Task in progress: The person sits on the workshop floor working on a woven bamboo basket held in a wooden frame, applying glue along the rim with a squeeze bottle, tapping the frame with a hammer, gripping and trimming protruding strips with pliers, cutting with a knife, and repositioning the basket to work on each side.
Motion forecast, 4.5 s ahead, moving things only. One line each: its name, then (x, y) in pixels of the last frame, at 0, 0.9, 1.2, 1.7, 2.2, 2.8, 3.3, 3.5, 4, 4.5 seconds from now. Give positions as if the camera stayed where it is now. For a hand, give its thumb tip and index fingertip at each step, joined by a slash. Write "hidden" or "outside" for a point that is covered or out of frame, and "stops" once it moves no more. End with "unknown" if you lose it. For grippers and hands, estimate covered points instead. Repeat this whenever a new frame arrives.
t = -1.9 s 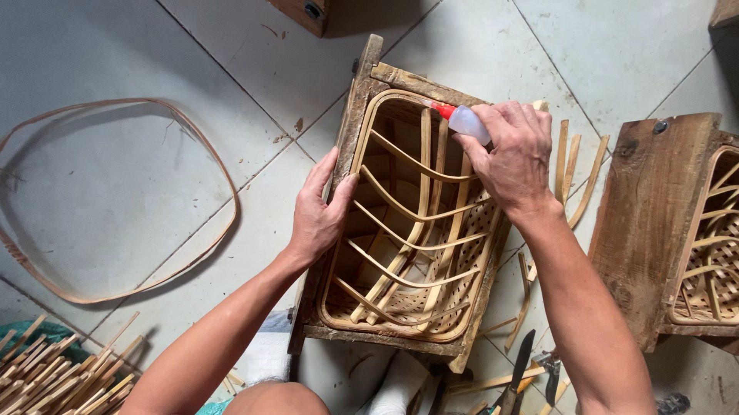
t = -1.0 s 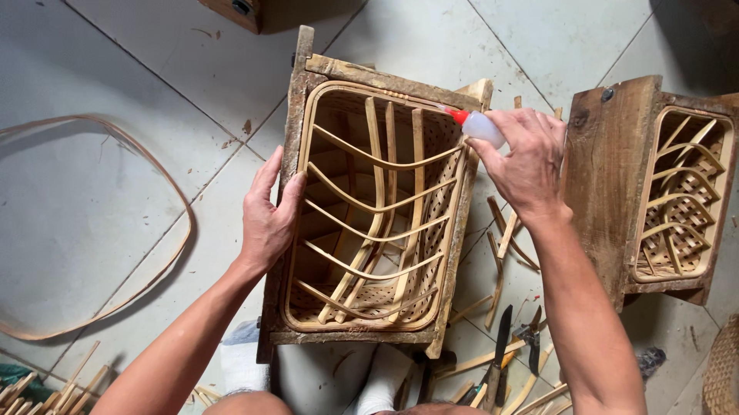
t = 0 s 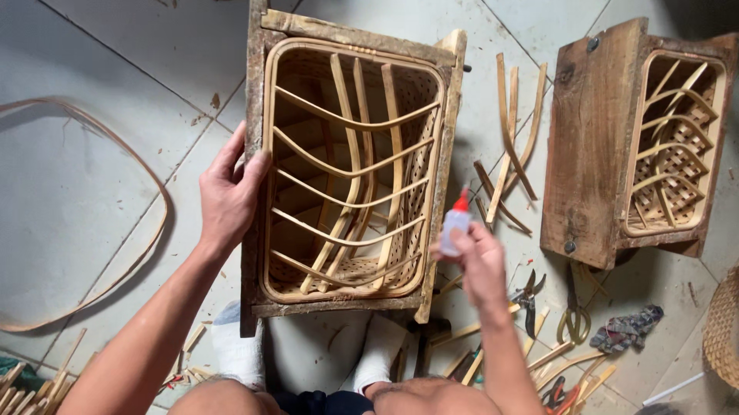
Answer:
glue bottle with red nozzle: (456, 228) (445, 251) (438, 264) (433, 303) (409, 265) (293, 201) (296, 163) (296, 150) (307, 92) (314, 20)
bamboo basket in pale wooden frame: (350, 168) (349, 170) (348, 171) (346, 176) (363, 163) (360, 155) (355, 153) (355, 153) (355, 159) (350, 157)
left hand: (263, 157)/(247, 123) (260, 263)/(245, 220) (262, 266)/(248, 222) (264, 268)/(249, 222) (265, 282)/(257, 242) (265, 268)/(259, 241) (261, 268)/(256, 238) (261, 268)/(256, 237) (259, 268)/(254, 237) (256, 269)/(250, 237)
right hand: (451, 228)/(445, 217) (451, 248)/(433, 246) (446, 262)/(430, 268) (439, 303)/(425, 308) (412, 280)/(410, 249) (303, 210)/(275, 191) (306, 150)/(284, 145) (311, 142)/(284, 140) (316, 81)/(291, 73) (324, 1)/(301, 2)

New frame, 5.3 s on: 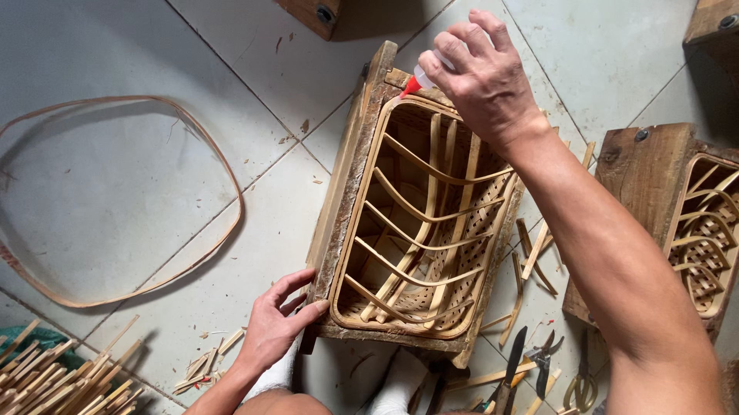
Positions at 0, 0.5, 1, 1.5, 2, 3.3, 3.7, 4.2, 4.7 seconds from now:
glue bottle with red nozzle: (428, 74) (523, 153) (466, 137) (505, 144) (517, 154) (512, 235) (510, 230) (499, 273) (482, 321)
bamboo basket in pale wooden frame: (421, 214) (420, 223) stops
thin bamboo hoop: (113, 201) (113, 201) (48, 200) (102, 227) stops
left hand: (322, 304)/(313, 271) (253, 273)/(231, 244) (146, 235)/(141, 227) (338, 256)/(326, 217) (353, 254)/(335, 207) (336, 256)/(328, 219) (338, 257)/(330, 220) stops
right hand: (445, 58)/(435, 61) (518, 169)/(529, 144) (464, 149)/(476, 125) (500, 155)/(515, 133) (516, 165)/(529, 144) (524, 233)/(500, 235) (521, 228)/(501, 227) (510, 269)/(490, 269) (492, 320)/(474, 320)

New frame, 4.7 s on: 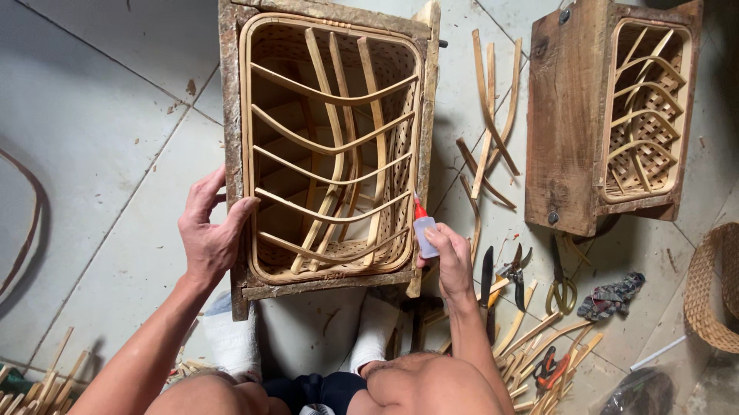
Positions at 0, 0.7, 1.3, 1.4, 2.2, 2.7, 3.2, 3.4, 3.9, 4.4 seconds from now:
glue bottle with red nozzle: (425, 234) (422, 281) (438, 293) (441, 287) (414, 290) (401, 288) (384, 287) (370, 284) (344, 284) (326, 286)
bamboo basket in pale wooden frame: (331, 150) (332, 153) (335, 160) (336, 159) (343, 159) (343, 158) (343, 154) (343, 151) (345, 146) (344, 144)
left hand: (252, 198)/(228, 162) (250, 199)/(228, 165) (271, 287)/(230, 228) (271, 286)/(229, 230) (272, 284)/(239, 227) (272, 279)/(240, 224) (277, 280)/(239, 223) (286, 278)/(238, 219) (278, 276)/(240, 219) (271, 274)/(243, 221)
right hand: (432, 229)/(419, 236) (428, 278)/(416, 284) (432, 306)/(444, 279) (441, 299)/(446, 272) (415, 300)/(418, 276) (403, 295)/(403, 272) (387, 292)/(387, 271) (376, 289)/(374, 269) (350, 292)/(347, 270) (331, 291)/(331, 272)

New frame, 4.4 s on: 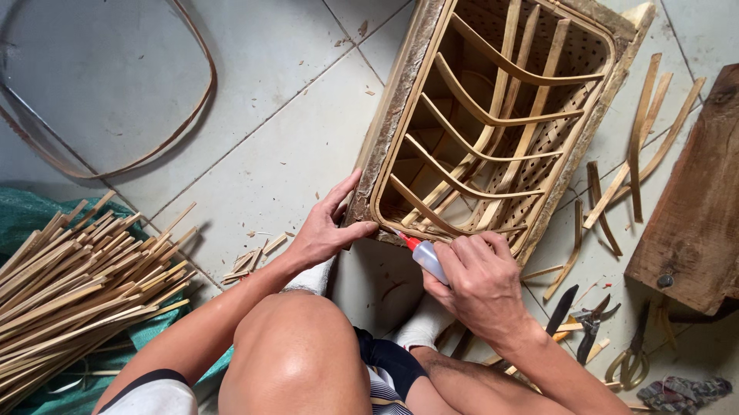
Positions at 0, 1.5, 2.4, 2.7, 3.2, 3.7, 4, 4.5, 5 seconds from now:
glue bottle with red nozzle: (428, 259) (447, 91) outside outside (682, 112) (566, 194) (589, 198) (566, 154) (565, 152)
bamboo basket in pale wooden frame: (494, 127) (492, 123) (482, 131) (475, 133) (465, 140) (445, 144) stops
left hand: (373, 227)/(361, 169) (363, 201)/(365, 166) (360, 203)/(361, 168) (358, 205)/(358, 169) (367, 248)/(345, 162) (345, 255)/(335, 195) (340, 245)/(334, 189) (332, 243)/(325, 186) (330, 244)/(323, 188)
right hand: (430, 266)/(439, 247) (466, 67)/(442, 55) outside outside (672, 111)/(688, 103) (571, 182)/(587, 175) (597, 201)/(614, 191) (598, 150)/(573, 153) (600, 145)/(572, 149)

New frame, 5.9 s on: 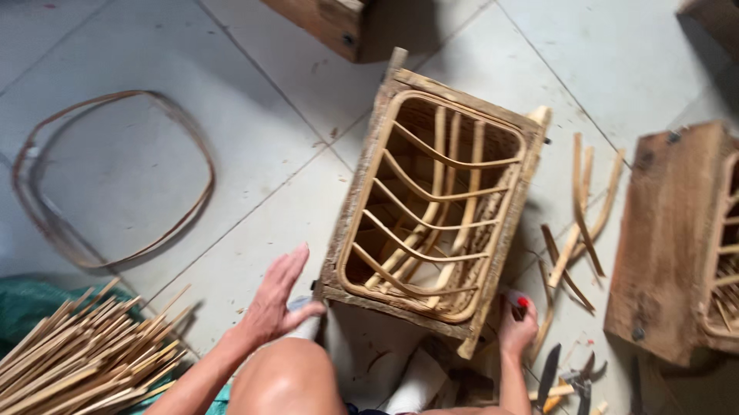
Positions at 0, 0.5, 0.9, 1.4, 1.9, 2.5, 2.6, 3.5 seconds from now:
bamboo basket in pale wooden frame: (431, 204) (431, 204) (429, 207) (425, 215) (318, 205) (156, 99) (159, 99) (279, 144)
thin bamboo hoop: (113, 179) (59, 170) (45, 166) (45, 166) (45, 166) (45, 166) (45, 166) hidden
left hand: (322, 303)/(302, 246) (134, 187)/(142, 182) (359, 107)/(350, 64) (381, 90)/(378, 81) (193, 184)/(180, 167) (201, 199)/(128, 197) (227, 202)/(153, 205) unknown
right hand: (512, 288)/(530, 279) (459, 341)/(486, 322) (448, 348)/(462, 333) (491, 366)/(503, 347) (481, 258)/(475, 222) (398, 179)/(407, 142) (434, 221)/(445, 186) (588, 366)/(613, 355)

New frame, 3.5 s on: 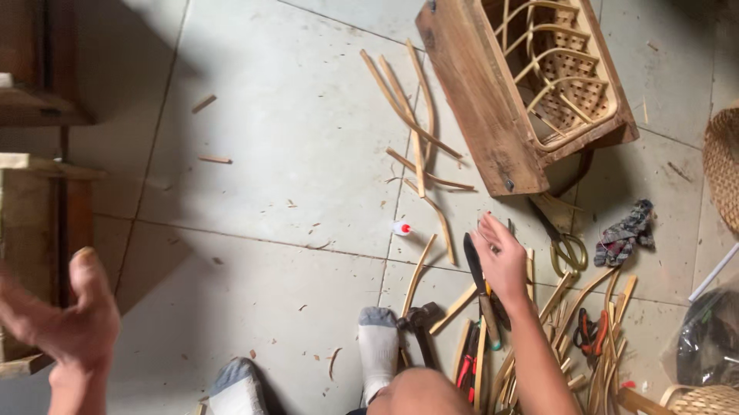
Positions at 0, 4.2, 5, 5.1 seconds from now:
bamboo basket in reddish-brown wooden frame: (531, 81) (349, 154) (326, 189) (319, 187)
right hand: (469, 231)/(482, 209) (322, 245)/(332, 224) (371, 252)/(373, 229) (368, 246)/(376, 219)

